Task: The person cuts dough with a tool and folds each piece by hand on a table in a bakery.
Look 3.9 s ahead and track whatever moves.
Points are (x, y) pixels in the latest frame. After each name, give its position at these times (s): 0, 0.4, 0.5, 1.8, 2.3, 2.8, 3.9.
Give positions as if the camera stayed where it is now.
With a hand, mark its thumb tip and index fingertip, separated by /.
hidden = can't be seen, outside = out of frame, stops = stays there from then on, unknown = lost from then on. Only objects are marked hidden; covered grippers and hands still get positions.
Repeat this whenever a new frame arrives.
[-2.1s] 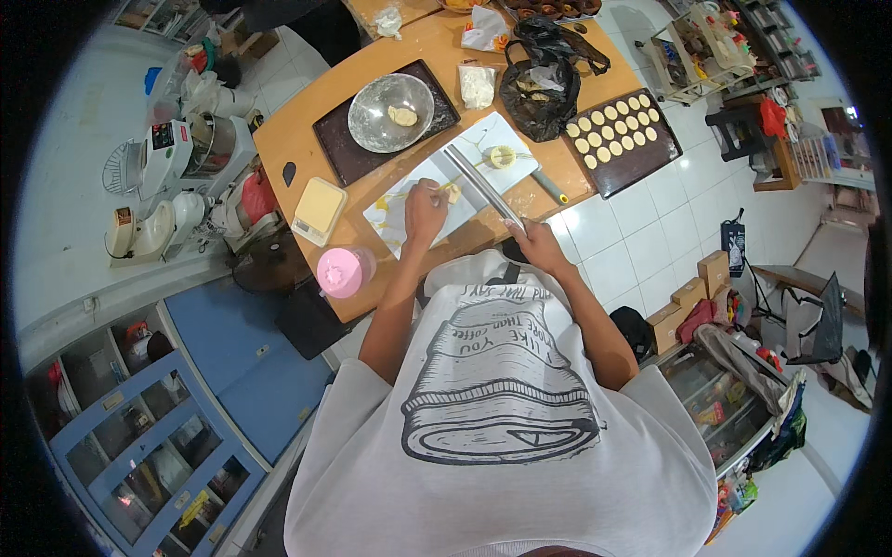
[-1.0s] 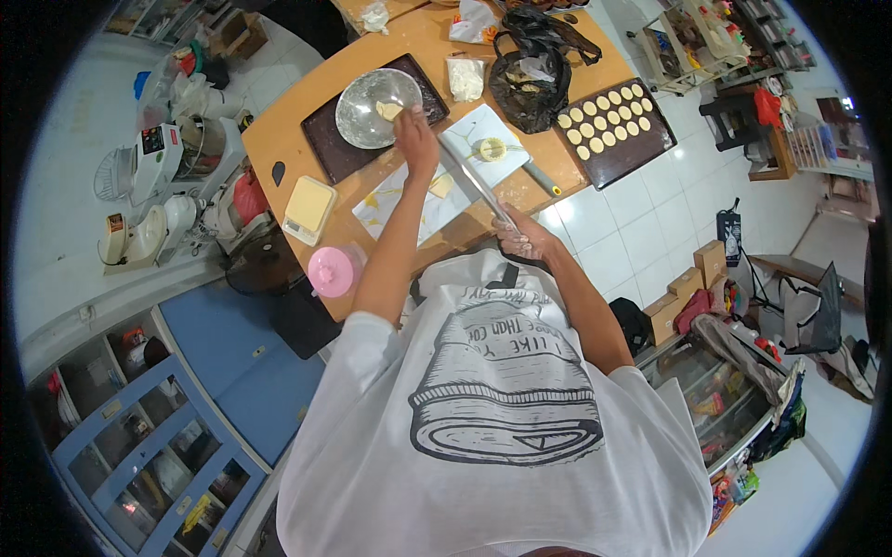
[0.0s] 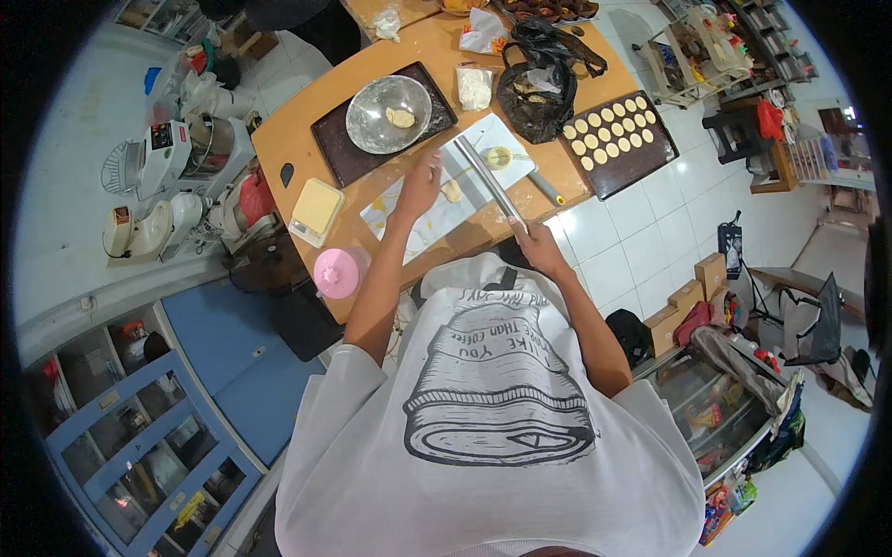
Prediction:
steel rolling pin: (492, 185) (462, 200) (462, 200) (490, 196) (494, 177) (470, 200) (472, 183)
left hand: (439, 163)/(439, 152) (442, 137)/(441, 137) (446, 140)/(444, 141) (454, 185)/(452, 176) (455, 198)/(443, 193) (432, 155)/(423, 147) (457, 192)/(430, 182)
right hand: (512, 219)/(521, 243) (479, 233)/(493, 242) (479, 233)/(493, 242) (510, 220)/(515, 251) (515, 212)/(523, 240) (500, 227)/(516, 225) (508, 201)/(531, 218)

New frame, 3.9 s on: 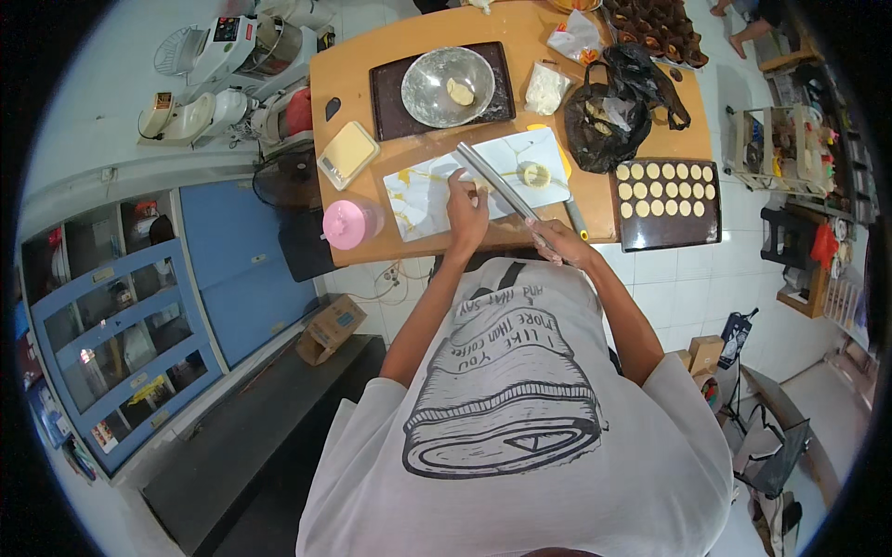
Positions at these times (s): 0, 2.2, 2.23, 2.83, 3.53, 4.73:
steel rolling pin: (502, 188) (518, 177) (518, 181) (501, 203) (510, 194) (505, 194)
flattened dough piece: (471, 191) (493, 191) (490, 192) (490, 184) stops
left hand: (485, 189)/(463, 171) (484, 187)/(481, 180) (482, 187)/(481, 180) (480, 146)/(473, 132) (504, 133)/(494, 123) (475, 144)/(470, 128)
right hand: (530, 220)/(545, 244) (545, 210)/(559, 236) (544, 213)/(558, 238) (524, 227)/(539, 240) (526, 221)/(540, 223) (526, 222)/(543, 215)

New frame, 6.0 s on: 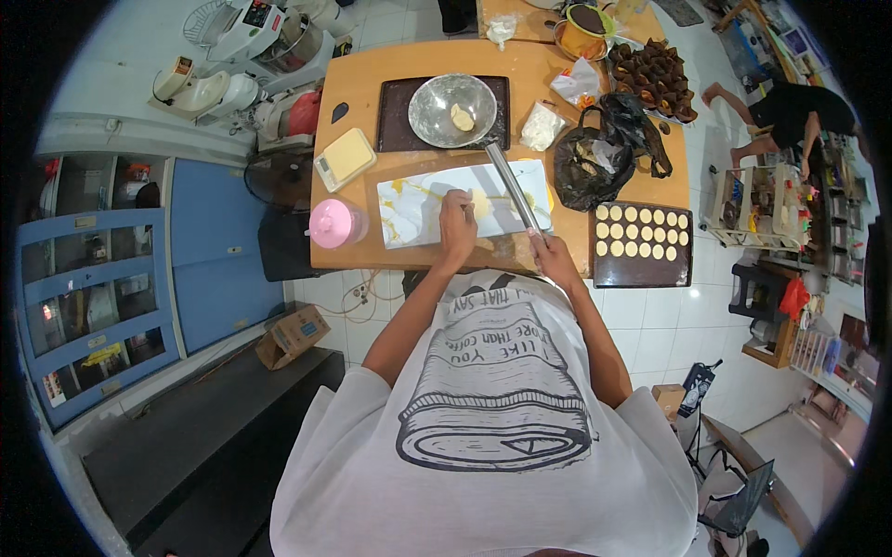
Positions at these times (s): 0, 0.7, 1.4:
steel rolling pin: (516, 194) (487, 229) (486, 208)
left hand: (468, 205)/(466, 197) (458, 175)/(453, 164) (472, 138)/(469, 136)
right hand: (530, 231)/(538, 258) (512, 255)/(529, 257) (512, 236)/(523, 258)

